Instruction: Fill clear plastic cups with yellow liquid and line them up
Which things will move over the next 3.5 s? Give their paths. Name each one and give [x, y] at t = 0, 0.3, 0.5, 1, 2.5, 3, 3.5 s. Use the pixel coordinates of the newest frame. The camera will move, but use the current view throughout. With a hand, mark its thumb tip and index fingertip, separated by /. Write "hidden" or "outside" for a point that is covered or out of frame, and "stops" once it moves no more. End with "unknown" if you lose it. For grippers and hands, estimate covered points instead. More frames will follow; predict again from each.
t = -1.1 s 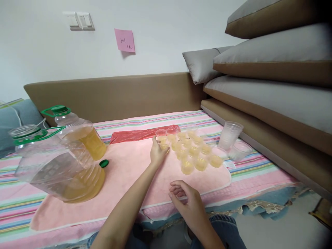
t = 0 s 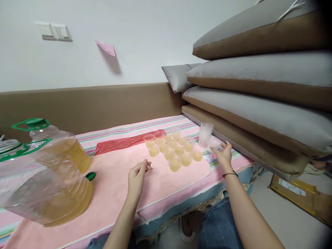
uncapped large plastic bottle with green handle: [44, 188] [44, 188] [44, 188] [44, 188] [44, 188] [44, 188] [52, 191]
clear plastic cup: hidden hidden hidden [161, 171] [153, 180] stops
clear plastic cup: [216, 145] [219, 143] [199, 144] [165, 177] [212, 153] [212, 153] hidden
left hand: [147, 160]/[152, 168] [149, 159]/[152, 162] [152, 161]/[152, 160] [154, 172]/[143, 158] [153, 179]/[141, 162] [58, 188]/outside [56, 204]/[29, 202]
right hand: [212, 147]/[224, 142] [211, 145]/[229, 140] [198, 148]/[209, 137] [164, 182]/[166, 157] [211, 152]/[230, 143] unknown

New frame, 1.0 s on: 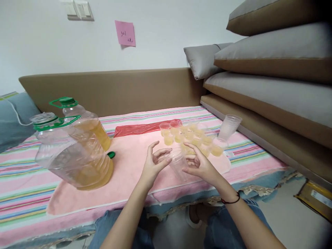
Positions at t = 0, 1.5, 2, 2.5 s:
uncapped large plastic bottle with green handle: [75, 156] [75, 156] [75, 156] [80, 160]
clear plastic cup: [176, 158] [167, 166] stops
clear plastic cup: [181, 165] [237, 147] [237, 147] hidden
left hand: [172, 158]/[160, 143] [168, 164]/[156, 147] [86, 159]/[42, 168] [84, 172]/[64, 167]
right hand: [182, 169]/[183, 145] [231, 146]/[258, 140] unknown

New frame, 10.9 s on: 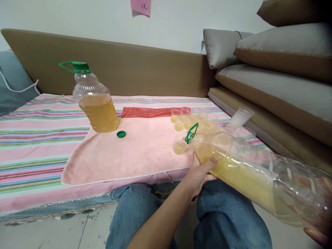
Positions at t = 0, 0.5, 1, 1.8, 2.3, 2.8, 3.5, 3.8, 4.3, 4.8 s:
uncapped large plastic bottle with green handle: [257, 176] [250, 169] [211, 151] [85, 127] [91, 128] [91, 125] stops
clear plastic cup: [180, 147] [180, 147] [180, 147] [180, 147] [180, 147] [180, 147] [179, 148] [179, 144] [184, 131] [182, 130]
left hand: [216, 156]/[208, 147] [225, 163]/[206, 139] [206, 172]/[185, 132] [94, 138]/[58, 123] [95, 141]/[70, 124] unknown

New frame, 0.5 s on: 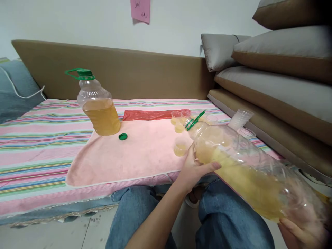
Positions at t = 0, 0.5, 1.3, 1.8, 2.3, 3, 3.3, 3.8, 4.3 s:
uncapped large plastic bottle with green handle: [249, 169] [209, 152] [89, 130] [95, 131] [95, 128] stops
clear plastic cup: [181, 147] [181, 147] [181, 147] [181, 147] [181, 147] [179, 149] [180, 146] [184, 132] [183, 132]
left hand: [223, 164]/[205, 141] [204, 172]/[184, 134] [97, 141]/[64, 127] [98, 144]/[75, 128] unknown
right hand: [272, 208]/[286, 180] [232, 207]/[246, 164] [158, 183]/[171, 151] [192, 191]/[201, 154] [220, 176]/[223, 160] [195, 162]/[192, 153] [197, 160]/[194, 151] [200, 157]/[198, 150] [203, 157]/[201, 150]

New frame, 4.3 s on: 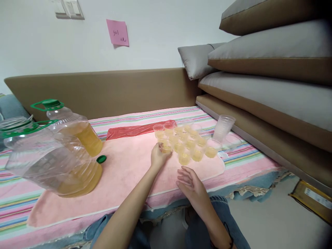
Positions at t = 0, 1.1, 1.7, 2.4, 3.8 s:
uncapped large plastic bottle with green handle: [53, 162] [53, 162] [53, 162] [53, 162] [64, 160]
clear plastic cup: [230, 141] [239, 141] [159, 169] [158, 174] hidden
left hand: [171, 152]/[164, 146] [153, 162]/[152, 157] [158, 185]/[155, 165] [123, 165]/[117, 155] [34, 178]/[59, 169]
right hand: [178, 180]/[181, 169] [231, 144]/[248, 141] [160, 175]/[163, 161] [159, 183]/[164, 163] [119, 206]/[122, 176]

